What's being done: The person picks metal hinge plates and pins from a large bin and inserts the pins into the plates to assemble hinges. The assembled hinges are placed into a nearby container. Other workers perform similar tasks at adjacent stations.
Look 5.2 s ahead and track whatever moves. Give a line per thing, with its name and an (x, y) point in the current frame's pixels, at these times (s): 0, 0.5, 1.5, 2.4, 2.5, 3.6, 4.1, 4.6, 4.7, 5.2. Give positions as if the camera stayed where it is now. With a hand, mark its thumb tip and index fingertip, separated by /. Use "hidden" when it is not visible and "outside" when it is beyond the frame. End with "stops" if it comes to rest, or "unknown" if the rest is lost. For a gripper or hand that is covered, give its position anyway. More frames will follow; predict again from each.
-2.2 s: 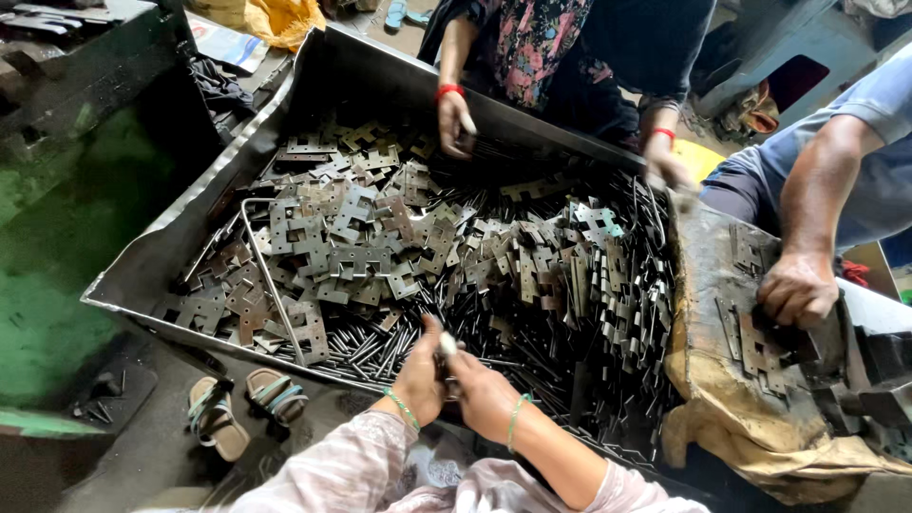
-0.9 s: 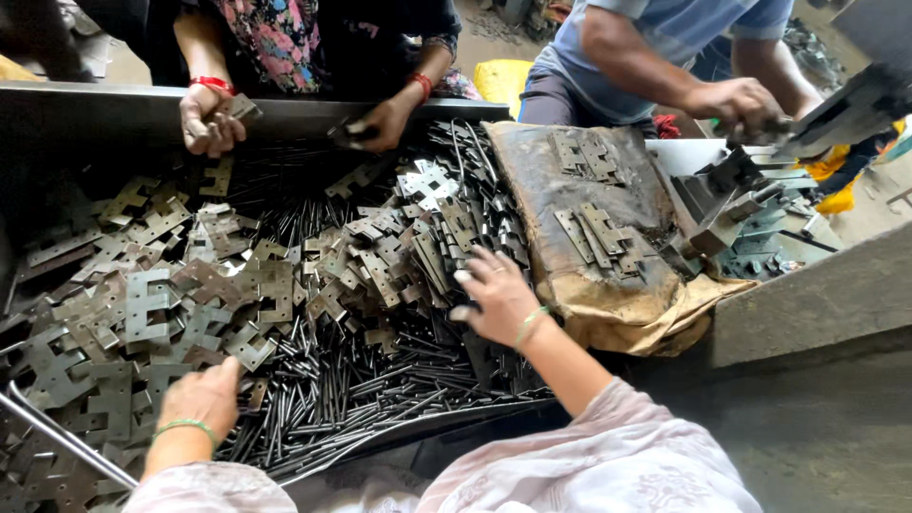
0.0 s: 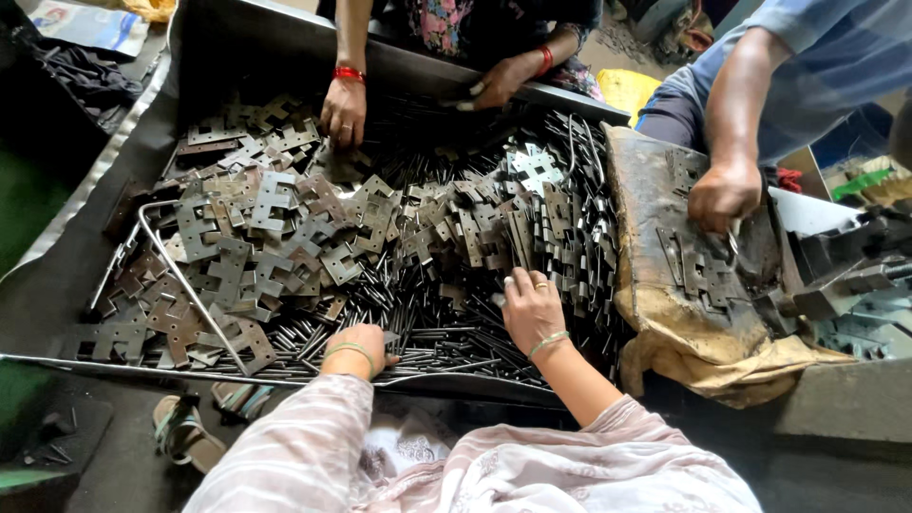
notched steel hinge plate: (385, 339) (366, 338) (315, 336) (376, 391) (391, 352) (517, 314) (556, 336) (807, 299) (790, 305) (790, 305)
dark steel hinge plate: hidden hidden (524, 318) (391, 403) (401, 363) (521, 321) (562, 345) (820, 304) (802, 307) (802, 307)
left hand: (395, 360)/(375, 349) (428, 336)/(429, 329) (334, 300)/(345, 297) (397, 357)/(416, 335) (430, 366)/(425, 326) unknown
right hand: (512, 302)/(514, 284) (546, 286)/(546, 254) (551, 304)/(550, 291) (426, 381)/(401, 346) (451, 366)/(431, 334) (512, 346)/(510, 320) (515, 343)/(517, 319) (685, 277)/(696, 251) (675, 277)/(684, 253) (552, 349)/(552, 329)

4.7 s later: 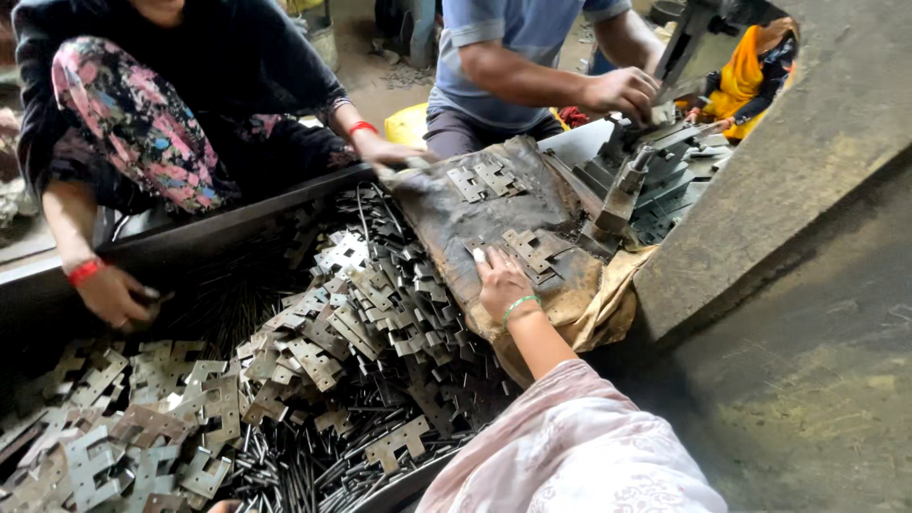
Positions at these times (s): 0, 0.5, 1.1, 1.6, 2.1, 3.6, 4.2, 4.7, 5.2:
grey steel hinge plate: hidden (246, 492) outside outside outside outside (297, 501) (278, 503) (258, 506)
left hand: (224, 489)/(199, 489) (216, 499)/(208, 490) outside outside outside outside (303, 488)/(289, 495) (338, 505)/(313, 495) (340, 484)/(336, 477)
right hand: (488, 273)/(482, 249) (414, 418)/(401, 401) (434, 420)/(424, 396) (465, 420)/(446, 380) (470, 432)/(453, 383) (447, 390)/(438, 373) (414, 441)/(402, 412) (414, 433)/(403, 414) (426, 434)/(415, 427)

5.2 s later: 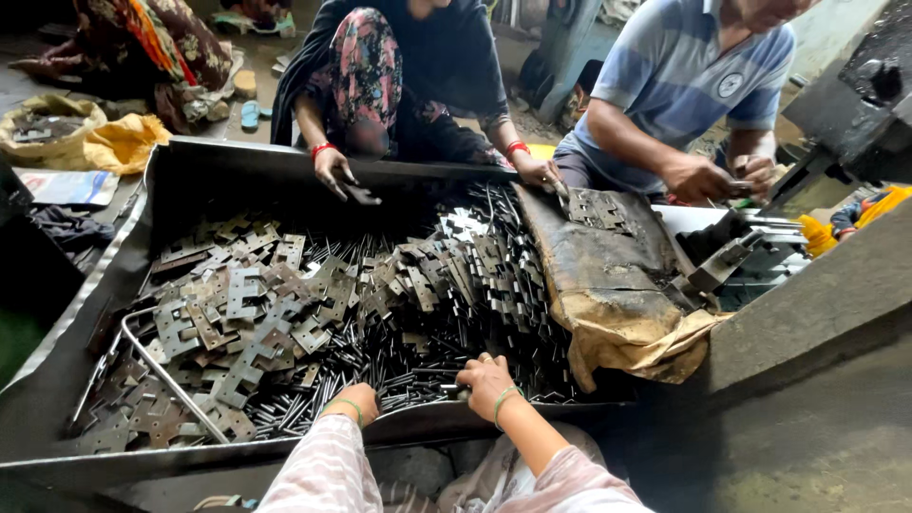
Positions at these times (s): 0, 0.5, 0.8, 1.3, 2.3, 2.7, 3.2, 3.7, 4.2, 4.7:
grey steel hinge plate: (333, 379) (318, 374) (287, 389) (356, 386) (247, 375) (361, 394) (519, 305) (607, 291) stops
brownish notched hinge plate: (456, 388) (508, 345) (483, 362) (483, 362) (477, 370) (379, 375) (522, 317) (621, 292) stops
brown steel hinge plate: hidden hidden hidden hidden hidden hidden hidden (357, 396) (344, 394) (330, 402)
left hand: (374, 409)/(370, 404) (326, 375)/(326, 368) (282, 368)/(284, 368) (326, 381)/(328, 386) (263, 381)/(257, 381) (329, 374)/(364, 362) (368, 443)/(348, 401) (345, 408)/(347, 395) (336, 398)/(339, 377) (330, 403)/(335, 396)
right hand: (467, 393)/(460, 383) (516, 357)/(514, 342) (488, 366)/(484, 348) (491, 369)/(486, 357) (481, 376)/(477, 362) (397, 402)/(389, 375) (530, 326)/(524, 313) (547, 306)/(550, 291) (495, 339)/(496, 326) (504, 339)/(500, 323)

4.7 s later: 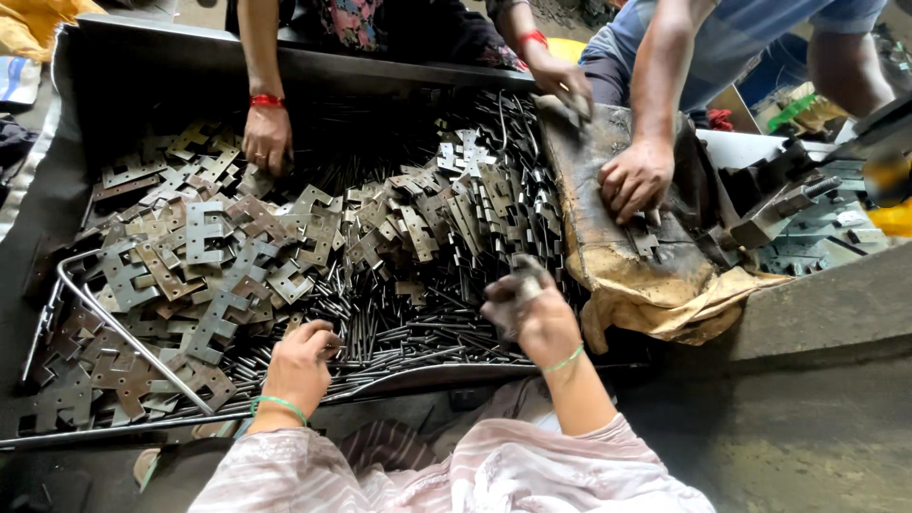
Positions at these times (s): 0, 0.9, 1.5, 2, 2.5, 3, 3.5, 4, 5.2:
brown steel hinge plate: (328, 346) (368, 343) (548, 277) (654, 236) hidden hidden hidden hidden hidden
dark steel hinge plate: (513, 296) (389, 311) (552, 287) (667, 237) hidden hidden hidden hidden hidden
grey steel hinge plate: hidden hidden hidden (267, 308) (374, 323) (269, 307) (358, 303) (290, 319) (648, 226)
grey notched hinge plate: hidden hidden hidden hidden hidden (475, 236) (472, 325) (471, 317) (659, 227)
left hand: (328, 348)/(334, 340) (317, 313)/(366, 310) (282, 312)/(253, 312) (264, 326)/(245, 321) (363, 323)/(369, 318) (294, 316)/(289, 273) (348, 308)/(345, 311) (290, 305)/(304, 300) (377, 341)/(347, 325)
right hand: (528, 290)/(524, 269) (404, 318)/(389, 296) (565, 272)/(554, 256) (618, 227)/(635, 204) (481, 251)/(486, 235) (486, 274)/(488, 263) (479, 338)/(480, 322) (478, 329)/(472, 306) (649, 224)/(646, 207)

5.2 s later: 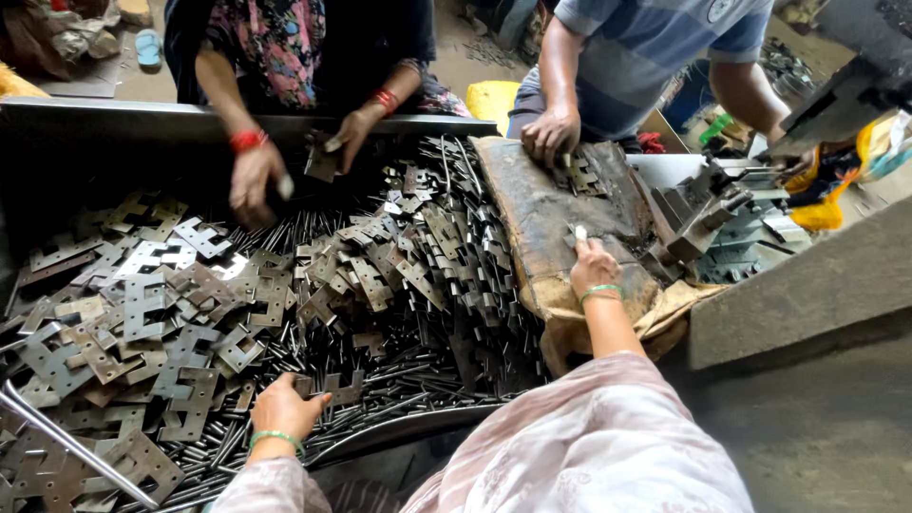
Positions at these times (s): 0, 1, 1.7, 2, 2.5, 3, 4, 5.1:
brass-toned hinge plate: (331, 388) (355, 379) (344, 402) (357, 373) (576, 225) (575, 261) (575, 261) hidden
dark steel hinge plate: hidden (449, 318) (407, 357) (368, 366) (579, 225) (588, 259) (588, 259) hidden
rusty steel hinge plate: hidden hidden hidden hidden hidden (314, 390) (351, 386) (403, 362)
left hand: (329, 396)/(296, 384) (349, 381)/(352, 377) (369, 384)/(372, 365) (392, 377)/(383, 352) (207, 379)/(212, 370) (300, 373)/(299, 365) (364, 397)/(349, 385) (346, 380)/(316, 362)
right hand: (584, 249)/(580, 233) (463, 307)/(464, 296) (425, 374)/(423, 327) (407, 387)/(390, 348) (583, 242)/(586, 212) (417, 298)/(432, 270) (423, 285)/(424, 272) (441, 369)/(430, 342)

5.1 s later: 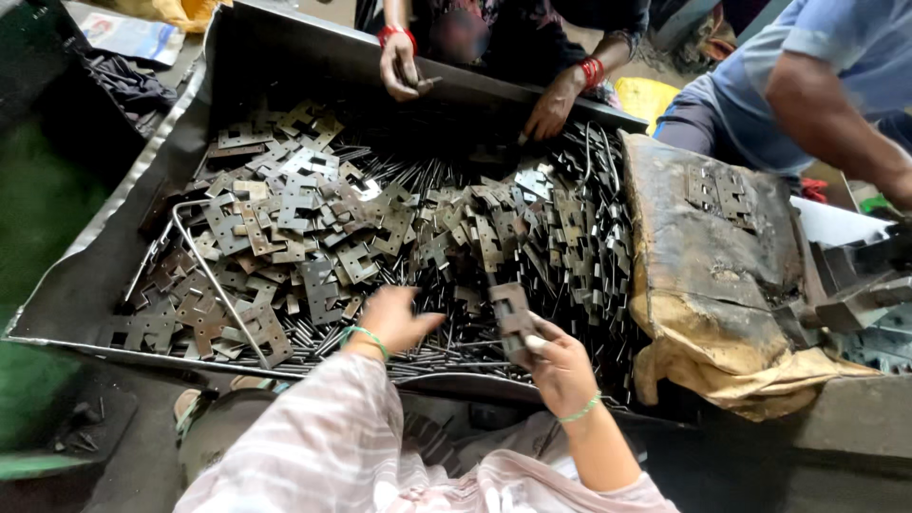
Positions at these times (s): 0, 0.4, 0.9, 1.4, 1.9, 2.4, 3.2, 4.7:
rusty steel hinge plate: (512, 319) (617, 307) (715, 290) (734, 282) (734, 282) hidden hidden hidden
grey steel hinge plate: hidden hidden (473, 329) (443, 333) (434, 327) (407, 305) (439, 343) (717, 283)
dark steel hinge plate: hidden hidden hidden hidden (542, 359) (496, 357) (458, 337) (733, 287)
left hand: (438, 320)/(414, 295) (334, 297)/(334, 302) (416, 321)/(423, 320) (410, 345)/(406, 340) (407, 342)/(398, 330) (393, 317)/(385, 308) (404, 310)/(438, 307) (387, 244)/(393, 228)
right hand: (530, 341)/(526, 313) (621, 326)/(625, 301) (678, 281)/(697, 260) (558, 280)/(561, 268) (526, 364)/(527, 327) (476, 361)/(480, 332) (463, 354)/(468, 322) (541, 323)/(539, 310)

